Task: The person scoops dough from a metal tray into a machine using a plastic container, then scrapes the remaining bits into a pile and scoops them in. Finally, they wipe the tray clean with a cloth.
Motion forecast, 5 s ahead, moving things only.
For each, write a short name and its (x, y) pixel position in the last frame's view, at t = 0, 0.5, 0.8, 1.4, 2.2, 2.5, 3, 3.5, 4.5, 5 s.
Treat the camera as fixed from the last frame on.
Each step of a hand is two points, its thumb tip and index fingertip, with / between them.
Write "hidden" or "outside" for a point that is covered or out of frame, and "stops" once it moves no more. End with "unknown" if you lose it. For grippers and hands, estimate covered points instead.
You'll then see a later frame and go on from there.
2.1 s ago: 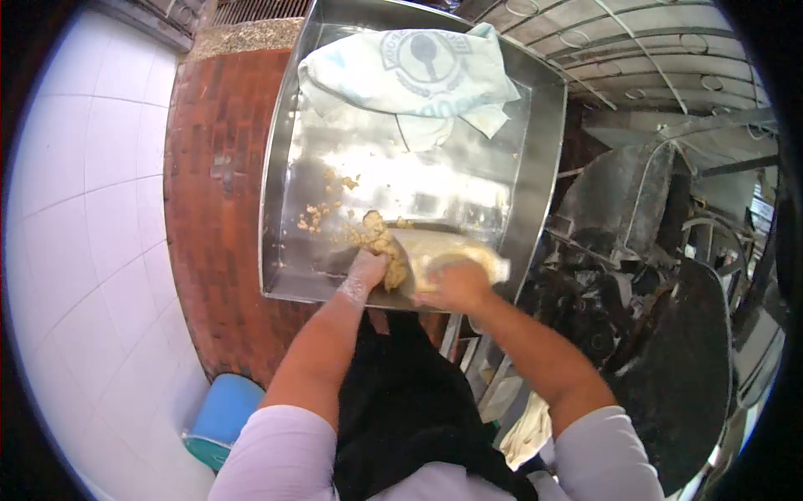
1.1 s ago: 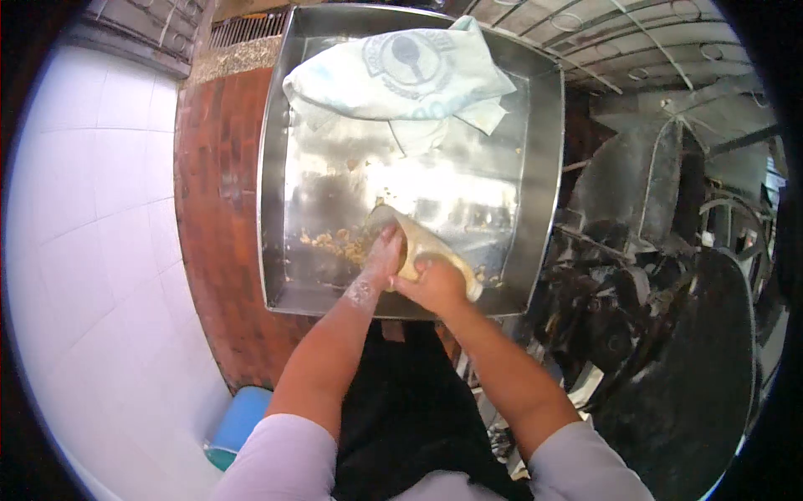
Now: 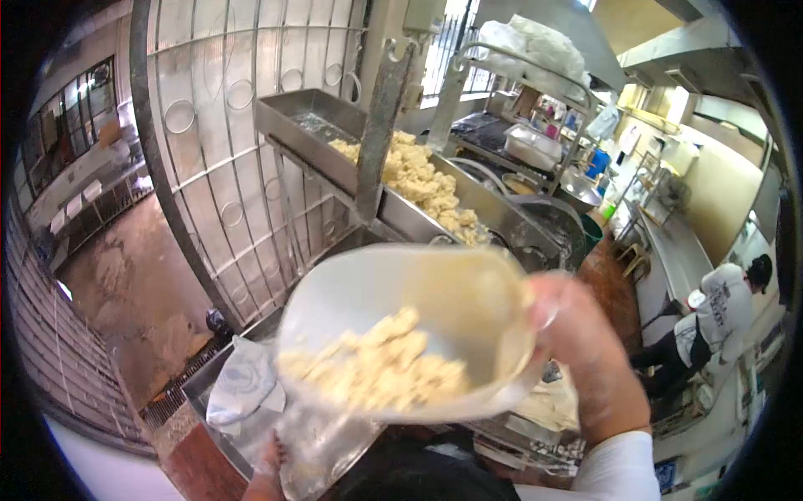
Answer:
cut plastic jug scoop: (408, 332) (532, 189) (537, 158) (529, 180) (243, 339) (251, 363) (295, 356) (287, 350) stops
scoopful of dough crumbles: (376, 367) (509, 205) hidden hidden hidden hidden hidden hidden hidden hidden
left hand: (272, 428)/(281, 433) (291, 473)/(298, 480) (299, 458)/(307, 467) (299, 471)/(300, 479) (291, 493)/(294, 500) (286, 496)/outside (272, 498)/outside (255, 476)/(260, 482) stops
right hand: (521, 305)/(500, 314) (523, 187)/(548, 177) (506, 192)/(526, 170) (601, 135)/(585, 129) (212, 350)/(222, 321) (267, 353)/(271, 340) (299, 361)/(306, 354) (289, 420)/(286, 414) (282, 445)/(269, 431) (311, 423)/(304, 410)

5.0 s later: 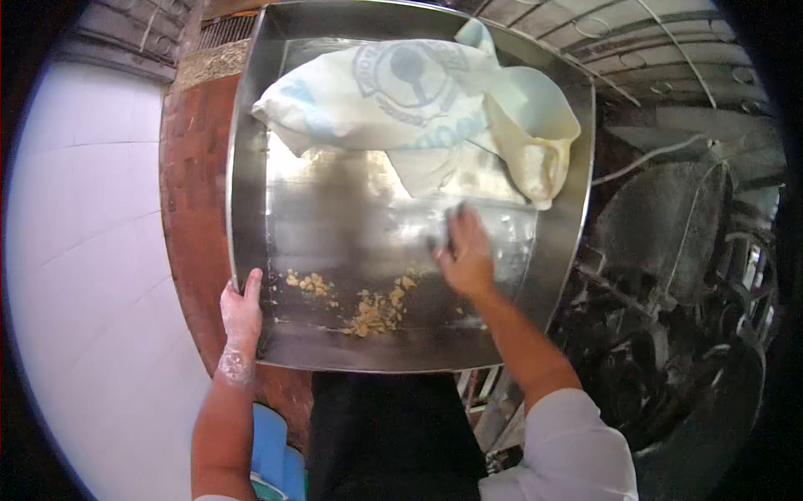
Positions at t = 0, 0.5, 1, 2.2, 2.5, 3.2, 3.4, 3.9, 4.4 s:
handful of dough crumbs: (373, 311) (373, 311) (373, 311) (373, 311) (373, 311) (373, 311) (378, 312) (337, 304) (337, 304)
right hand: (431, 256)/(442, 224) (385, 257)/(403, 214) (357, 224)/(373, 185) (439, 310)/(462, 286) (500, 298)/(507, 295) (488, 301)/(495, 298) (414, 310)/(420, 305) (492, 253)/(484, 258) (516, 232)/(505, 232)

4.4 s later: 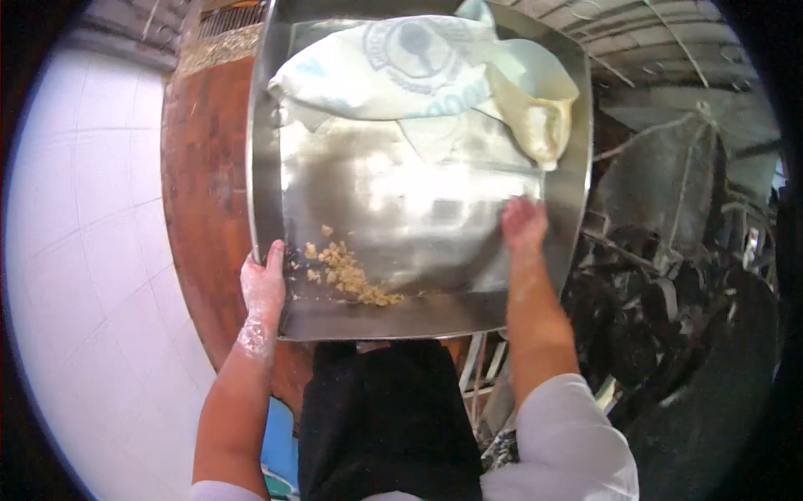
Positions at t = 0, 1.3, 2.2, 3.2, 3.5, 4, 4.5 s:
handful of dough crumbs: (348, 272) (348, 272) (348, 272) (308, 276) (298, 275) (307, 282) (315, 288)
right hand: (524, 197)/(514, 197) (307, 171)/(297, 176) (443, 272)/(448, 273) (324, 249)/(325, 258) (312, 256)/(315, 252) (295, 274)/(298, 271) (330, 275)/(343, 267)

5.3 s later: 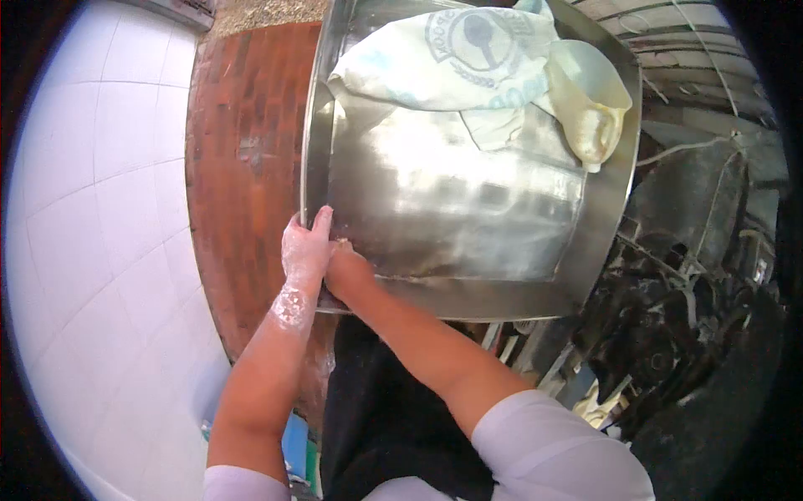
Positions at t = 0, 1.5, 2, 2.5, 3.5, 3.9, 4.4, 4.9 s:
handful of dough crumbs: (341, 247) (542, 422) hidden hidden hidden hidden hidden hidden
left hand: (326, 204)/(317, 211) (280, 333)/(278, 336) (303, 290)/(305, 296) (372, 329)/(368, 334) (279, 343)/(277, 344) (289, 318)/(286, 310) (330, 214)/(315, 210) (331, 216)/(315, 218)
right hand: (329, 259)/(330, 249) (599, 376)/(571, 410) unknown

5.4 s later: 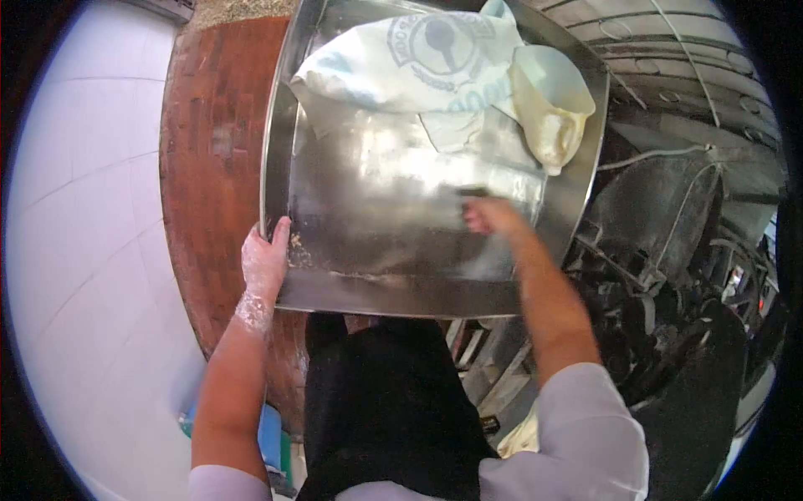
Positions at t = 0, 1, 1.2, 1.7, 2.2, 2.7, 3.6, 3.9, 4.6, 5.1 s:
left hand: (288, 217)/(275, 223) (285, 217)/(271, 222) (286, 217)/(274, 223) (285, 219)/(273, 224) (285, 218)/(273, 226) (280, 214)/(287, 221) (281, 209)/(273, 208) (292, 253)/(277, 230) (340, 295)/(338, 291) (248, 336)/(248, 339)
right hand: (468, 194)/(468, 211) (308, 215)/(310, 215) (296, 237)/(299, 236) (309, 250)/(312, 248) (298, 260)/(300, 254) (291, 254)/(293, 256) (341, 260)/(343, 260) (533, 433)/(534, 419) unknown

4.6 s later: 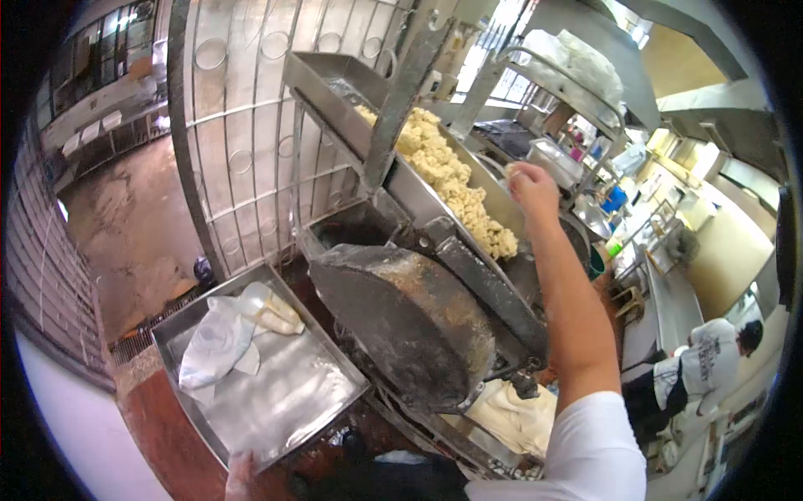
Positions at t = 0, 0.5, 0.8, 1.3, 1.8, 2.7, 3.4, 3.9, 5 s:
left hand: (248, 449)/(252, 452) outside outside outside outside outside (314, 440)/(305, 442) (276, 309)/(261, 312) (273, 316)/(272, 318)
right hand: (523, 164)/(523, 161) (495, 174)/(482, 158) (294, 363)/(297, 350) (273, 425)/(272, 427) (246, 451)/(248, 451) (279, 401)/(282, 399) (544, 304)/(546, 296) (529, 322)/(536, 315) (538, 318)/(546, 316)

